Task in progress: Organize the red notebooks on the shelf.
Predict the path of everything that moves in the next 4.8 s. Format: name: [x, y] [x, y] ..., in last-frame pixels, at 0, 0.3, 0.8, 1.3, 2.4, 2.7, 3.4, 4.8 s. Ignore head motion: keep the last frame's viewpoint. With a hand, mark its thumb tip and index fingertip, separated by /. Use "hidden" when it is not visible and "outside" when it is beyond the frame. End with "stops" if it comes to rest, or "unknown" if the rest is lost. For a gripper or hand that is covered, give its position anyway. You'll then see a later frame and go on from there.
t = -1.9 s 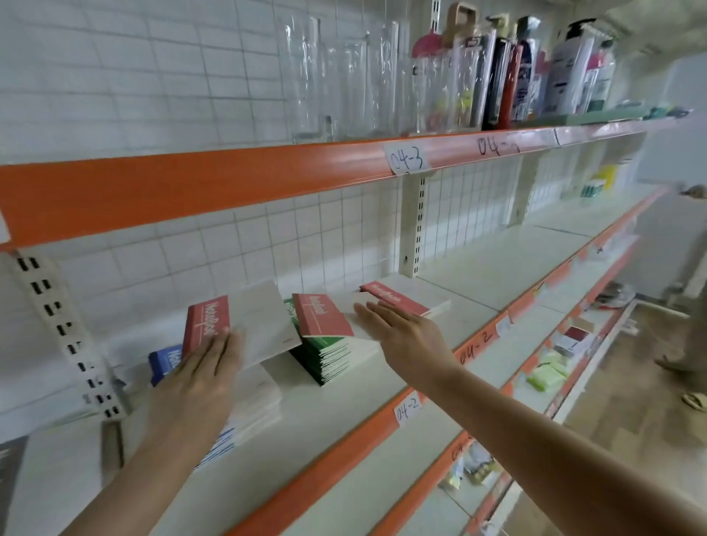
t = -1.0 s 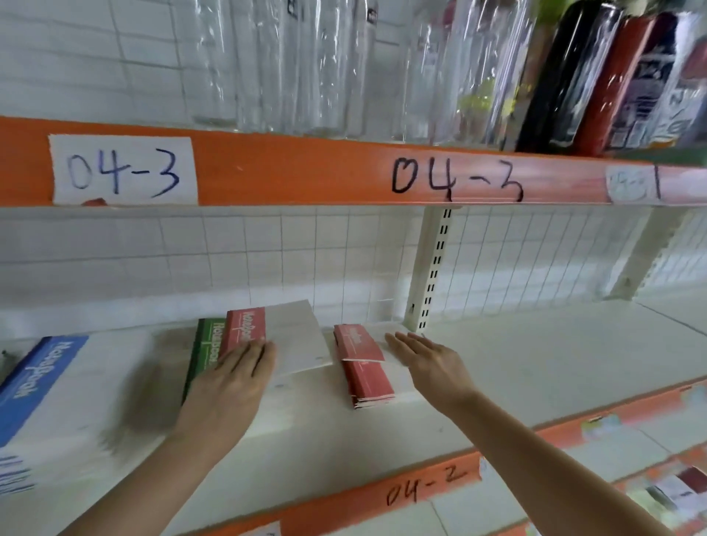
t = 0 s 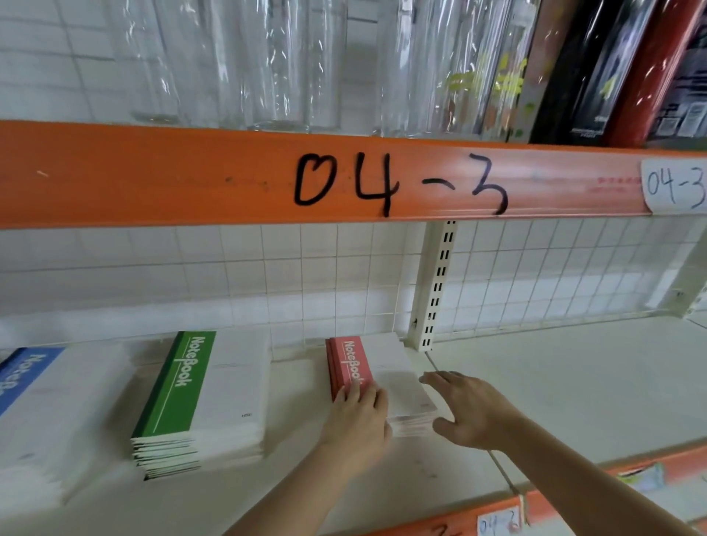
left hand: [381, 436]/[365, 418] [390, 421]/[372, 385] [223, 440]/[223, 440] outside outside outside unknown
right hand: [433, 417]/[419, 372] [422, 418]/[409, 375] [314, 417]/[309, 374] [109, 479]/[89, 442] outside outside outside outside

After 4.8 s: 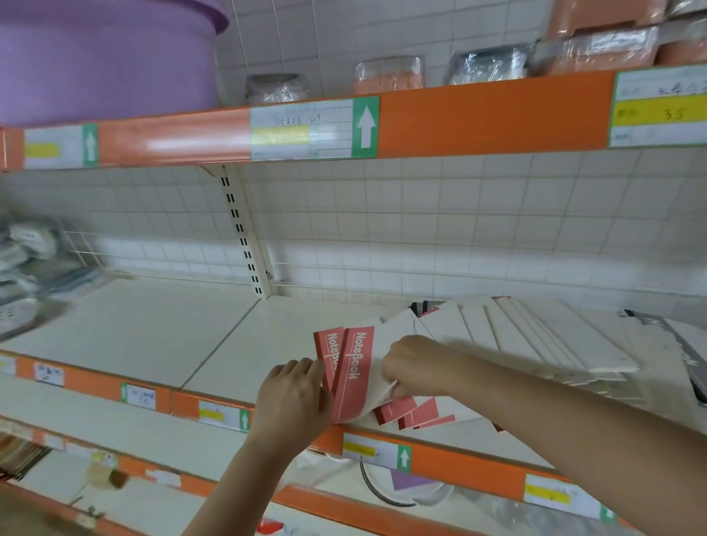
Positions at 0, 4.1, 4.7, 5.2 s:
red and white notebook: [330, 356] outside outside outside
red and white notebook: [372, 362] outside outside hidden
left hand: [320, 384]/[317, 389] outside outside outside
right hand: [397, 384]/[412, 377] outside outside outside

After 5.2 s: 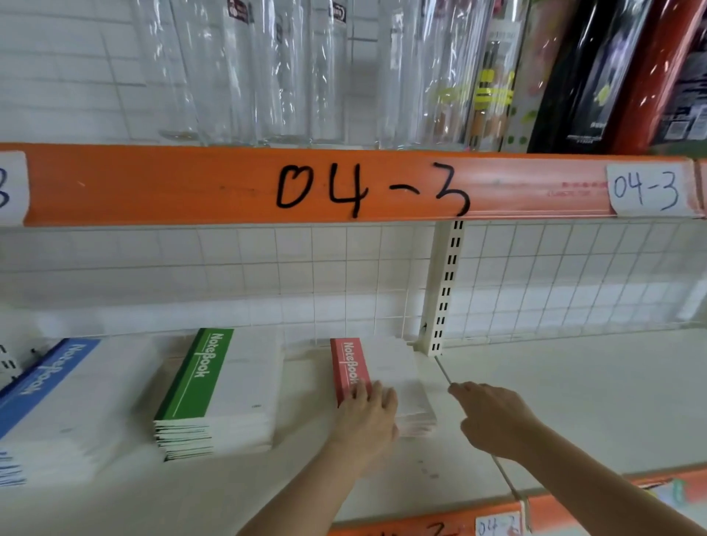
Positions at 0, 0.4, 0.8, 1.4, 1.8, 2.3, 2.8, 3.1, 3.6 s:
left hand: [389, 451]/[376, 427] [366, 428]/[348, 438] [198, 444]/[180, 464] outside outside outside outside outside outside
right hand: [468, 412]/[449, 388] [426, 400]/[407, 375] [334, 400]/[323, 378] [85, 474]/[85, 432] outside outside outside outside outside

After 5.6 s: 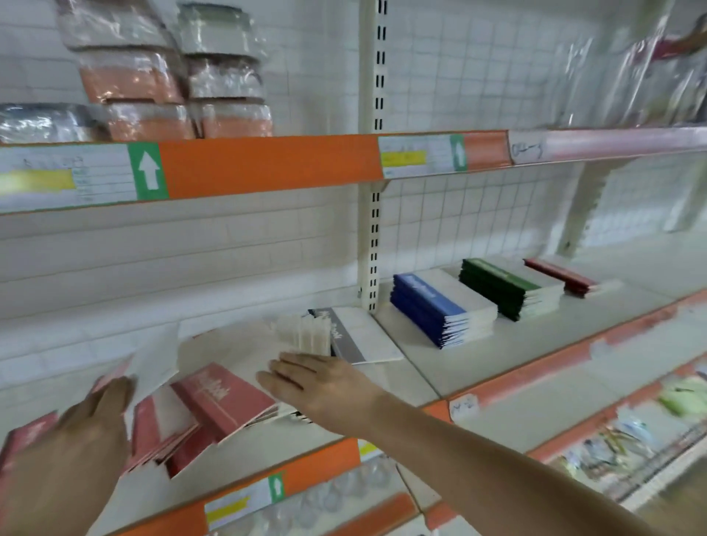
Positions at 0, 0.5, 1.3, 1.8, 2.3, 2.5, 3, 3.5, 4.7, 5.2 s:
red and white notebook: hidden hidden [497, 286] [530, 256] [543, 255] [544, 256] [556, 261] [563, 274] stops
red and white notebook: hidden hidden [568, 299] [598, 264] [593, 260] [580, 261] [584, 267] hidden hidden hidden

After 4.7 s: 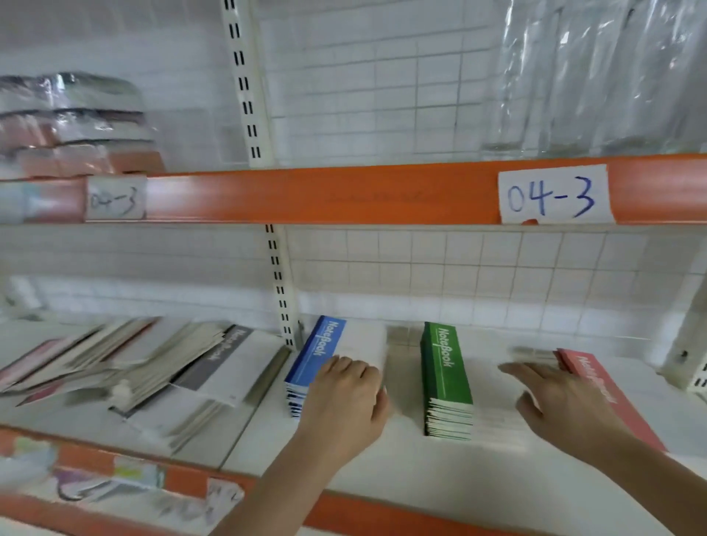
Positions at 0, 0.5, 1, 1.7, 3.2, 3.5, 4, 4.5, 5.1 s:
red and white notebook: [39, 359] [39, 359] [39, 359] [39, 359] [10, 350] outside [31, 323] [139, 353] [286, 372]
red and white notebook: hidden [52, 359] [52, 359] [52, 359] [15, 361] [33, 360] [31, 344] [149, 382] [311, 435]
left hand: [380, 389]/[369, 399] [136, 431]/[137, 436] [4, 432]/[20, 428] outside outside outside outside [36, 368]/[72, 353] [199, 394]/[236, 378]
right hand: [529, 409]/[505, 372] [321, 395]/[302, 365] [179, 379]/[170, 359] [68, 347]/[61, 327] outside/[11, 350] [9, 404]/[23, 390] [18, 357]/[35, 351] [135, 411]/[147, 394] [323, 479]/[327, 446]

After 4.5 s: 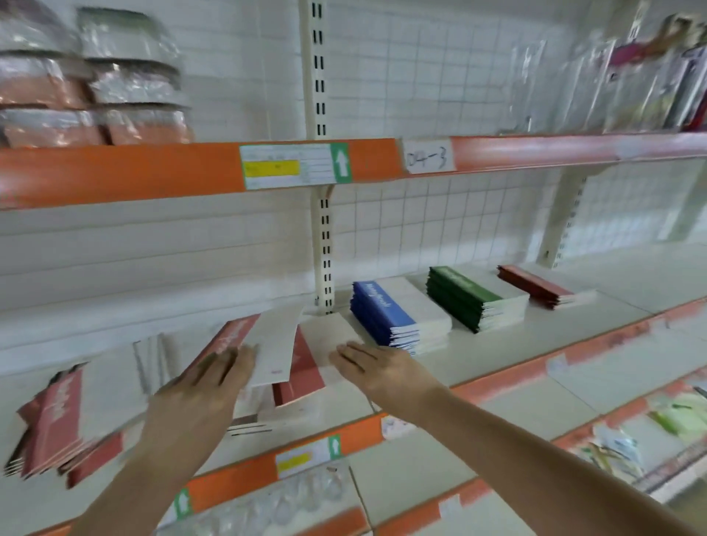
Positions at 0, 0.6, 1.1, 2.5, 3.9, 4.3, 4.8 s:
red and white notebook: [250, 350] [407, 314] [475, 278] [517, 278] [525, 282] [525, 282] hidden
red and white notebook: [317, 356] [488, 328] [548, 290] [573, 278] hidden hidden hidden
left hand: [207, 380]/[243, 350] [413, 328]/[426, 310] [480, 277]/[494, 266] [554, 282]/[552, 265] [498, 315]/[481, 326] [432, 361]/[415, 372] [361, 415]/[346, 430]
right hand: [363, 365]/[337, 360] [547, 325]/[508, 325] [587, 301]/[569, 287] [590, 279]/[566, 272] [541, 301]/[523, 284] [493, 330]/[473, 306] [424, 353]/[397, 328]

